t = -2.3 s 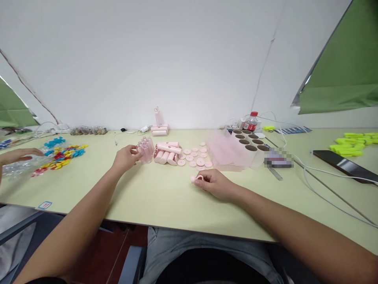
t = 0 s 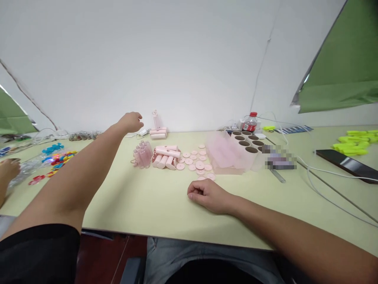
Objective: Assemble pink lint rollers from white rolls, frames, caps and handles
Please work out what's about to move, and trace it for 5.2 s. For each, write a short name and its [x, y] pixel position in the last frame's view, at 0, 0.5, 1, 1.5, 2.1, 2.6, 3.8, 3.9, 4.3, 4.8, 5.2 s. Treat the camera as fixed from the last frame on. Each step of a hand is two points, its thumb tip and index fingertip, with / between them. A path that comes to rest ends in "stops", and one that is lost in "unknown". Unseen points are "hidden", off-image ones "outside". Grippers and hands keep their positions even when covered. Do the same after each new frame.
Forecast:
pink lint roller frame: [158, 133] [158, 132] [161, 127] [216, 147] [168, 120] [176, 124] [207, 165] [205, 164] [196, 179] [201, 178] [201, 179]
clear pink handle: [156, 122] [156, 122] [154, 117] [193, 145] [160, 131] [165, 136] hidden hidden [187, 194] [186, 185] hidden
small pink hanging loop: [154, 114] [154, 113] [150, 110] [176, 141] hidden hidden hidden hidden [176, 195] [174, 188] hidden
translucent pink roller cover: [158, 136] [158, 136] [162, 132] [234, 145] [219, 116] [213, 134] [220, 135] [220, 135] hidden hidden hidden
white lint roll: hidden hidden hidden [231, 147] [176, 110] [185, 116] [219, 164] [216, 168] [213, 184] [212, 172] [211, 167]
left hand: [141, 127]/[141, 120] [155, 120]/[154, 113] [150, 112]/[148, 113] [171, 139]/[170, 140] [158, 138]/[158, 135] [163, 141]/[163, 138] [196, 160]/[196, 148] [205, 164]/[206, 149] [199, 184]/[201, 179] [203, 172]/[202, 169] [195, 161]/[204, 163]
right hand: [190, 198]/[190, 201] [189, 200]/[188, 201] [193, 187]/[191, 187] [224, 153]/[225, 136] [224, 125]/[220, 108] [218, 133]/[211, 124] [212, 161]/[210, 156] [209, 169]/[206, 162] [201, 191]/[200, 173] [205, 177]/[204, 166] [204, 170]/[203, 162]

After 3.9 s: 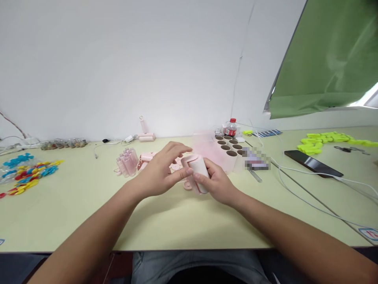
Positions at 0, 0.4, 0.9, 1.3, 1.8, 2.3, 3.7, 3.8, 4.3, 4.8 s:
pink lint roller frame: [190, 170] [182, 185] [187, 183] [188, 185] [186, 187] [173, 196] [174, 192] [174, 192] [175, 194] [173, 190]
clear pink handle: hidden [172, 201] [172, 192] hidden hidden hidden hidden hidden hidden hidden
white lint roll: [200, 173] [198, 188] [197, 176] [197, 172] [203, 170] [197, 177] [198, 187] [197, 187] [194, 176] [185, 167]
round pink end cap: hidden hidden hidden hidden [201, 156] [190, 165] [184, 164] [179, 173] hidden hidden
left hand: [189, 169]/[190, 155] [184, 190]/[186, 185] [189, 177]/[187, 174] [181, 167]/[189, 169] [175, 168]/[188, 158] [172, 172]/[181, 172] [186, 161]/[180, 158] [183, 156]/[178, 152] [191, 166]/[186, 171] [181, 157]/[176, 164]
right hand: [193, 174]/[191, 167] [187, 196]/[186, 178] [191, 182]/[190, 171] [189, 175]/[189, 167] [199, 165]/[197, 161] [192, 175]/[190, 172] [191, 176]/[189, 179] [191, 176]/[189, 179] [197, 166]/[188, 177] [196, 173]/[190, 177]

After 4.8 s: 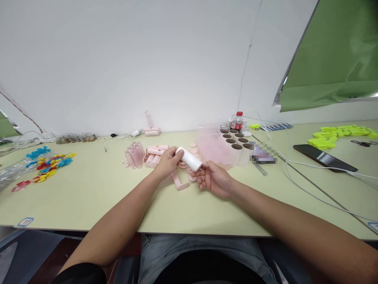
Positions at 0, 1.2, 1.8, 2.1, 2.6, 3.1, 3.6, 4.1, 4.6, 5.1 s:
pink lint roller frame: [177, 181] [176, 179] [179, 183] [178, 182] [177, 183] [175, 179] [180, 169] [196, 176] [204, 164] [169, 148]
clear pink handle: hidden hidden hidden hidden hidden [159, 182] [163, 173] [180, 174] [190, 170] [200, 190]
white lint roll: [190, 159] [182, 150] [210, 144] [238, 119] [226, 132] stops
round pink end cap: [200, 168] [190, 169] hidden hidden hidden hidden hidden hidden hidden hidden
left hand: [185, 150]/[181, 157] [175, 142]/[173, 150] [191, 156]/[193, 159] [189, 153]/[189, 158] [189, 153]/[188, 157] [182, 157]/[175, 163] [175, 181]/[171, 176] [195, 176]/[195, 174] [197, 174]/[181, 179] [206, 201]/[190, 194]
right hand: [200, 165]/[194, 168] [198, 176]/[196, 148] [215, 144]/[221, 132] [239, 127]/[247, 124] [227, 133]/[232, 136] [231, 120]/[235, 125] [195, 156]/[201, 162] [194, 171]/[187, 168] [199, 162]/[195, 160] [170, 150]/[171, 151]

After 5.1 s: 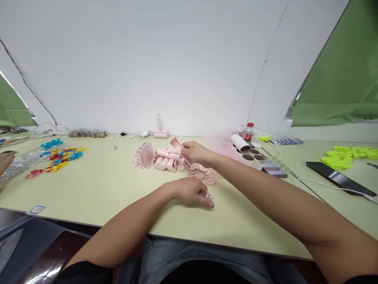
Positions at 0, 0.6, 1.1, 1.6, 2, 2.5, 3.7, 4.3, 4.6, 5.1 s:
pink lint roller frame: [180, 151] [166, 154] [163, 154] [167, 150] stops
clear pink handle: [209, 196] [207, 197] [207, 198] [207, 179] [182, 158] [176, 151] [133, 146] [145, 160] [147, 163] [147, 163]
small pink hanging loop: hidden hidden hidden hidden [191, 183] [193, 189] [193, 186] [192, 189] [191, 190] [183, 208]
left hand: [215, 208]/[198, 200] [215, 211]/[200, 201] [213, 210]/[200, 201] [210, 186]/[202, 185] [194, 153]/[186, 162] [178, 138]/[178, 154] [138, 138]/[131, 140] [150, 160]/[142, 163] [155, 168]/[145, 173] [183, 211]/[179, 212]
right hand: [181, 153]/[182, 154] [170, 157]/[171, 155] [165, 160]/[165, 154] [179, 143]/[178, 140] [184, 185]/[189, 186] [189, 194]/[198, 198] [190, 191]/[200, 195] [189, 194]/[197, 199] [188, 196]/[195, 201] [191, 214]/[189, 217]

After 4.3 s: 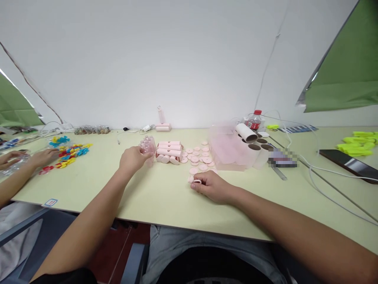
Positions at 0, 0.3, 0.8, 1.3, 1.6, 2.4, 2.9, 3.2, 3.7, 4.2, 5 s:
small pink hanging loop: [195, 181] [194, 182] [186, 200] [137, 158] [136, 159] hidden hidden hidden hidden hidden hidden
pink lint roller frame with handle: [163, 125] [163, 125] [163, 125] [163, 125] [163, 125] [163, 125] [164, 125] [166, 116] [214, 124] [196, 130] [182, 119]
translucent pink roller cover: [163, 129] [163, 129] [163, 129] [163, 129] [163, 129] [163, 129] [165, 127] [167, 120] [230, 124] [229, 119] [218, 137]
white lint roll: hidden hidden hidden hidden hidden hidden hidden hidden [228, 125] [208, 129] [189, 111]
left hand: [153, 154]/[145, 157] [157, 161]/[148, 166] [186, 202]/[182, 203] [138, 163]/[135, 165] [133, 156]/[126, 158] [162, 110]/[156, 111] [165, 109]/[163, 110] [162, 100]/[160, 101] [177, 100]/[177, 105] [181, 142]/[181, 138] [175, 136]/[175, 135]
right hand: [192, 186]/[200, 191] [191, 188]/[198, 192] [194, 205]/[192, 208] [190, 200]/[186, 203] [189, 201]/[185, 203] [192, 198]/[185, 195] [191, 196]/[184, 194] [192, 195]/[185, 193] [222, 141]/[232, 123] [231, 128]/[233, 101] [227, 137]/[213, 128]

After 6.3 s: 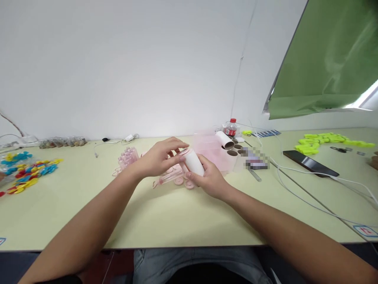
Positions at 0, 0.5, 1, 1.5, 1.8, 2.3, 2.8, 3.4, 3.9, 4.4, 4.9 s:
pink lint roller frame with handle: [185, 164] [181, 177] [178, 179] [176, 179] [181, 177] [161, 199] [166, 192] stops
white lint roll: [194, 164] [192, 175] [189, 177] [189, 174] [192, 169] [195, 168] [192, 171] [190, 182] [190, 183] [183, 165] [182, 165]
round pink end cap: hidden hidden hidden [181, 168] [189, 158] [192, 157] [184, 161] [179, 173] [176, 165] hidden hidden
left hand: [183, 157]/[187, 150] [177, 175]/[182, 169] [171, 178]/[178, 170] [167, 175]/[173, 168] [173, 166]/[179, 162] [168, 176]/[171, 179] [176, 160]/[181, 159] [186, 176]/[179, 169] [178, 155]/[176, 160] [179, 158]/[173, 163] [178, 158]/[172, 162]
right hand: [187, 172]/[187, 158] [185, 186]/[184, 171] [183, 189]/[181, 172] [182, 187]/[182, 169] [186, 177]/[187, 165] [190, 173]/[189, 167] [186, 179]/[185, 168] [185, 185]/[182, 175] [184, 182]/[183, 178] [194, 167]/[186, 173] [192, 171]/[187, 173]

